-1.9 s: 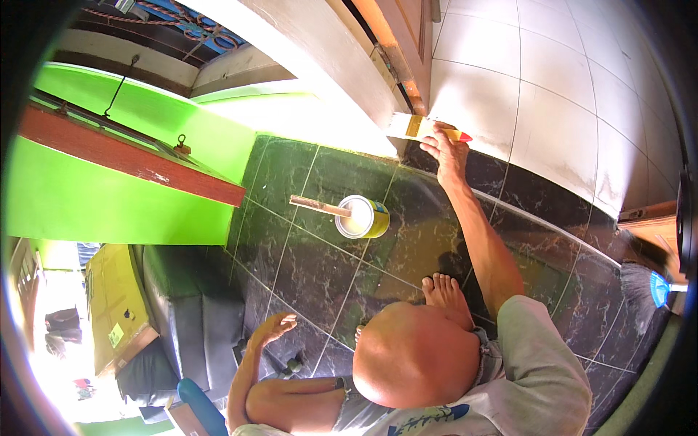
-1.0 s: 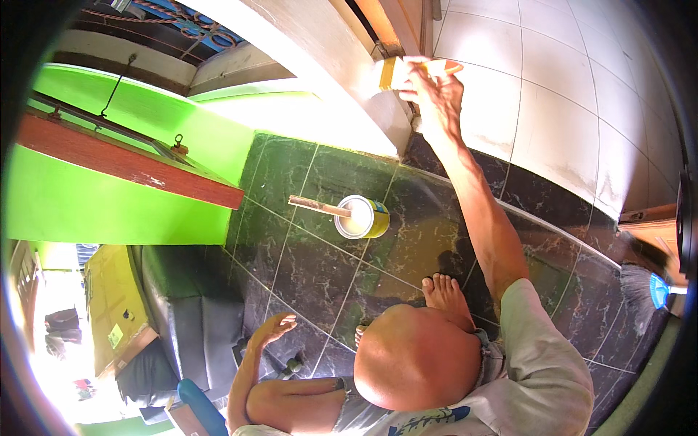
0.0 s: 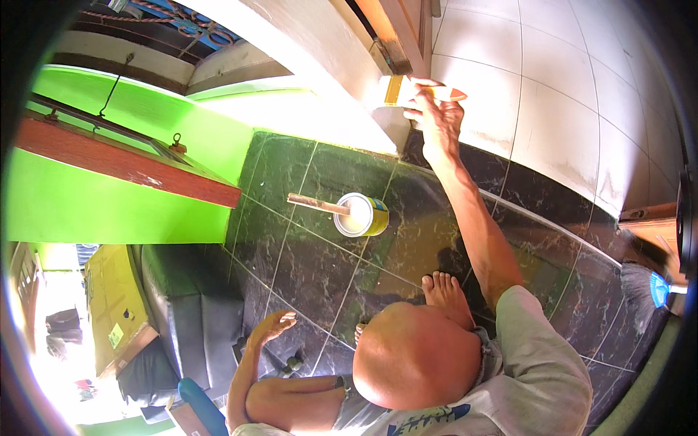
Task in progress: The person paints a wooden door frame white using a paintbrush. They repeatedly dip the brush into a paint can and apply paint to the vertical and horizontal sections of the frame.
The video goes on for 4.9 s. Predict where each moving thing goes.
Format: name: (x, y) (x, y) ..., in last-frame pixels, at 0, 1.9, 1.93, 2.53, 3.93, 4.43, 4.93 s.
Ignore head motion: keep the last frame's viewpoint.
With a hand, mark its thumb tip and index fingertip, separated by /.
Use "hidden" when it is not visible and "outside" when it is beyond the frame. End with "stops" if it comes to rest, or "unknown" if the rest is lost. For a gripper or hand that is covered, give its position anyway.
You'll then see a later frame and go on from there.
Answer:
yellow paintbrush with red tip: (417, 92) (386, 14) outside (357, 6) outside outside outside
left hand: (295, 323)/(294, 315) (299, 311)/(299, 304) stops
right hand: (417, 91)/(416, 83) (387, 8)/(394, 9) outside (354, 17)/outside outside (351, 8)/outside (361, 2)/outside

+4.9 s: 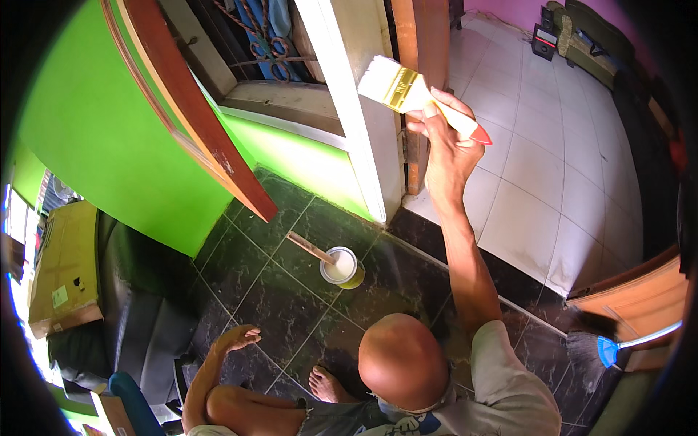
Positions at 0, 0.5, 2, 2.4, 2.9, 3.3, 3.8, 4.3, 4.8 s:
yellow paintbrush with red tip: (423, 99) (412, 100) (431, 172) (432, 56) (434, 135) (422, 80) (428, 195) (429, 117) (421, 212)
right hand: (427, 109)/(433, 91) (430, 104)/(424, 91) (434, 164)/(434, 162) (433, 48)/(430, 48) (438, 125)/(436, 127) (436, 77)/(429, 76) (429, 188)/(429, 188) (439, 120)/(433, 113) (422, 208)/(423, 206)

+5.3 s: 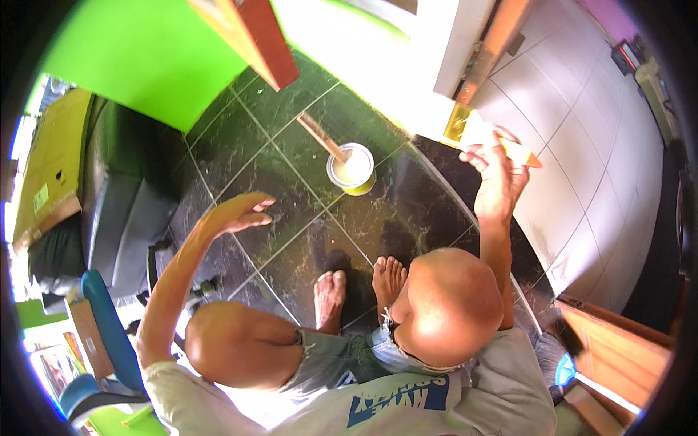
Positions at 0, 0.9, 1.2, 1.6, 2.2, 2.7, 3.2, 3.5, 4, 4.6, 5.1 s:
yellow paintbrush with red tip: (480, 133) (388, 148) (404, 164) (397, 166) (417, 174) (418, 182) (459, 138) (454, 121) (450, 123) (470, 125) (493, 132)
left hand: (269, 222)/(272, 201) (347, 219)/(334, 184) (354, 207)/(343, 169) (359, 197)/(347, 163) (374, 209)/(367, 180) (338, 268)/(342, 246) (315, 324)/(323, 322) (321, 330)/(335, 326) (339, 304)/(343, 295) (339, 278)/(340, 266) (295, 316)/(292, 295)
right hand: (489, 137)/(486, 125) (385, 146)/(387, 141) (415, 158)/(411, 161) (411, 166)/(404, 170) (430, 175)/(424, 178) (440, 182)/(434, 182) (464, 136)/(463, 132) (458, 122)/(456, 117) (454, 124)/(454, 118) (479, 130)/(477, 124) (507, 132)/(498, 128)

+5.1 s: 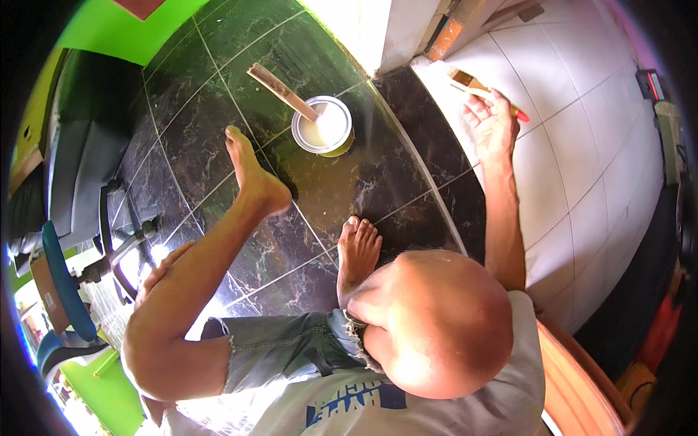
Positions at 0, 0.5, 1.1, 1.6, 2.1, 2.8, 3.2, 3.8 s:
yellow paintbrush with red tip: (480, 90) (505, 82) (517, 75) (452, 107) (442, 111) (432, 107) (428, 104) (423, 83)
left hand: (204, 272)/(213, 245) (216, 259)/(212, 219) (264, 208)/(244, 178) (263, 200)/(234, 188) (262, 200)/(226, 188) (270, 194)/(235, 184) (272, 189)/(239, 180) (275, 192)/(245, 182)
right hand: (498, 94)/(489, 88) (538, 91)/(517, 76) (548, 102)/(540, 83) (457, 115)/(463, 105) (450, 119)/(450, 109) (438, 115)/(441, 102) (436, 109)/(439, 100) (427, 81)/(429, 76)

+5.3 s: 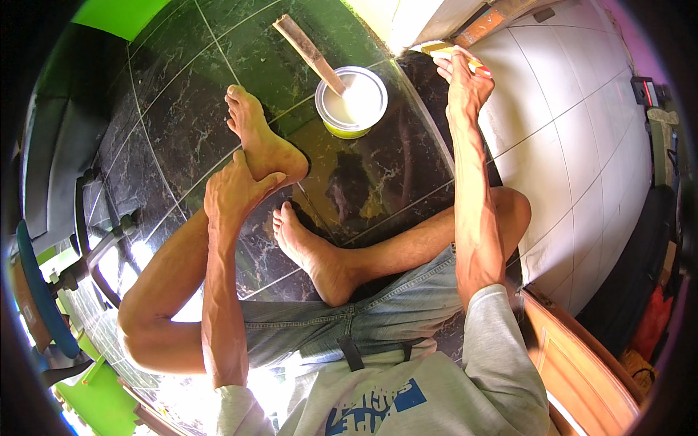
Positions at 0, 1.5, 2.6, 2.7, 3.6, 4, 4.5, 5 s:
yellow paintbrush with red tip: (449, 56) (423, 55) (438, 46) (439, 46) (443, 59) (425, 53) (433, 56) (449, 54)
right hand: (448, 51)/(446, 48) (409, 63)/(419, 51) (421, 61)/(424, 53) (425, 63)/(429, 55) (422, 70)/(424, 62) (405, 67)/(409, 59) (408, 69)/(415, 58) (457, 51)/(453, 46)

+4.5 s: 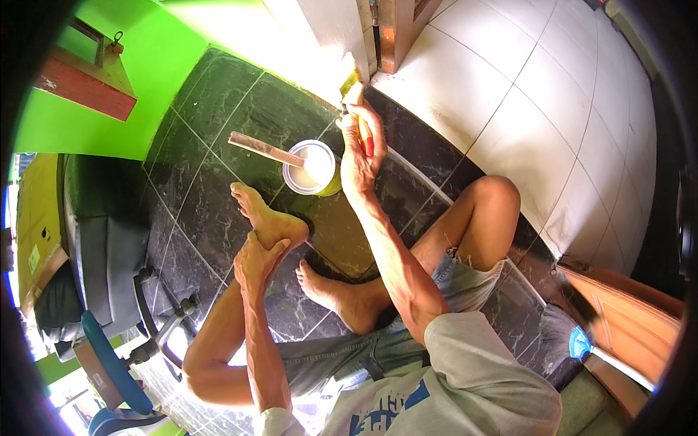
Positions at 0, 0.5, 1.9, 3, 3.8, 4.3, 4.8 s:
yellow paintbrush with red tip: (354, 99) (373, 86) (374, 95) (355, 103) (358, 78) (378, 82) (398, 39)
right hand: (340, 121)/(342, 108) (376, 81)/(375, 77) (374, 106)/(373, 98) (352, 121)/(352, 114) (365, 66)/(365, 67) (384, 72)/(383, 71) (386, 38)/(387, 35)

